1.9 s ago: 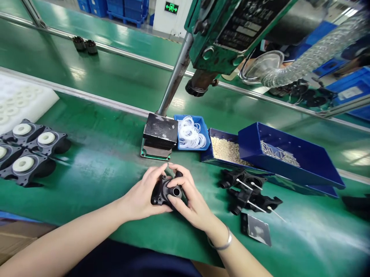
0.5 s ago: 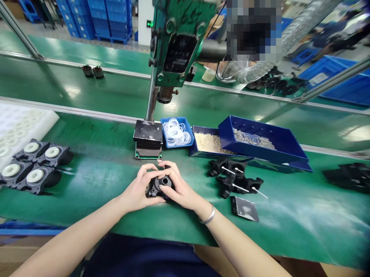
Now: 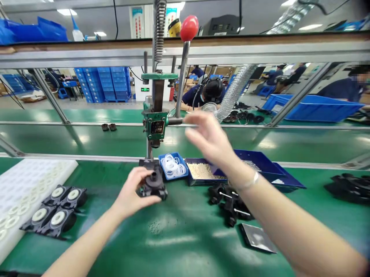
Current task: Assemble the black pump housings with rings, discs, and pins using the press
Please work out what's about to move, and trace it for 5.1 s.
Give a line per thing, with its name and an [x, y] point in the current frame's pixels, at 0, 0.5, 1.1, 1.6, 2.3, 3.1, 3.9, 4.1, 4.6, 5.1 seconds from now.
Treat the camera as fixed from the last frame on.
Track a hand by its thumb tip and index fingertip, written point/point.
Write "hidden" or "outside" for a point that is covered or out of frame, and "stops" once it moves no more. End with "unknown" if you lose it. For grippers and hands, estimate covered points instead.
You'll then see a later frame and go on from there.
black pump housing with cover: [153, 185] [153, 161] [154, 156] [185, 207] [189, 210] stops
press lever with red knob: [184, 62] [219, 125] [205, 141] [187, 101] stops
left hand: [159, 200]/[154, 176] [159, 170]/[153, 153] [159, 165]/[151, 149] [187, 216]/[184, 199] [220, 165]/[223, 162] [236, 154]/[234, 154] [179, 187]/[177, 184] [184, 192]/[180, 192] [179, 202]/[184, 195] [237, 159]/[235, 158]
right hand: [183, 136]/[181, 119] [254, 110]/[234, 144] [209, 170]/[217, 186] [216, 143]/[219, 145] [231, 149]/[234, 152] [235, 176]/[240, 179] [202, 217]/[204, 220] [200, 226]/[197, 223] [245, 174]/[242, 178] [238, 155]/[242, 157]

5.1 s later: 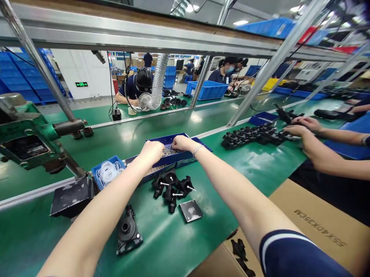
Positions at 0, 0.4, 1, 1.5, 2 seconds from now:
left hand: [164, 153]/[164, 152] [167, 154]/[164, 152] [166, 145]/[167, 147] [112, 213]/[110, 216] [120, 250]/[118, 252]
right hand: [168, 147]/[172, 146] [173, 141]/[173, 144] [154, 176]/[157, 176] [134, 212]/[137, 212] [142, 222]/[136, 221]

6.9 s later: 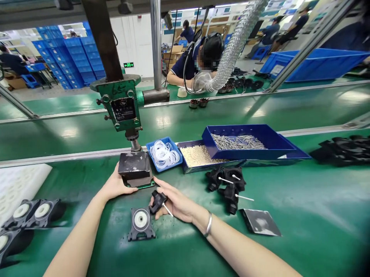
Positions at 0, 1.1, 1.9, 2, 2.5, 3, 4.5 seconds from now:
black pump housing with white disc: [141, 223] [141, 223] [158, 223] [158, 223] [158, 227] [156, 230] [133, 163]
black pump cover with pin: [158, 202] [172, 190] [166, 195] [163, 199] [156, 209] [162, 222] [132, 152]
left hand: [137, 188]/[128, 160] [139, 172]/[127, 153] [163, 240]/[150, 196] [163, 241]/[146, 195] [164, 241]/[143, 195] [164, 243]/[146, 199] [137, 168]/[129, 148]
right hand: [158, 188]/[154, 177] [174, 179]/[169, 184] [166, 189]/[162, 186] [162, 195]/[160, 190] [155, 213]/[155, 206] [156, 227]/[155, 219] unknown

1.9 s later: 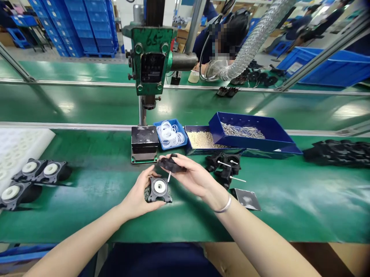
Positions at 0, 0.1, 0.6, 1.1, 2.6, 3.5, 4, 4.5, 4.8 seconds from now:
black pump housing with white disc: [159, 189] [159, 189] [159, 192] [156, 194] [142, 133] [154, 169] [186, 183] [186, 187] [186, 187]
black pump cover with pin: [171, 165] [169, 168] [161, 176] [163, 188] [142, 122] [156, 160] [187, 176] [188, 178] [188, 178]
left hand: [162, 202]/[155, 166] [163, 202]/[151, 165] [163, 203]/[148, 165] [163, 204]/[150, 168] [146, 138]/[140, 118] [155, 173]/[153, 153] [184, 181]/[187, 158] [241, 125]/[238, 121] [243, 122]/[239, 122]
right hand: [172, 159]/[168, 157] [169, 163]/[166, 160] [161, 178]/[161, 172] [158, 191]/[158, 185] unknown

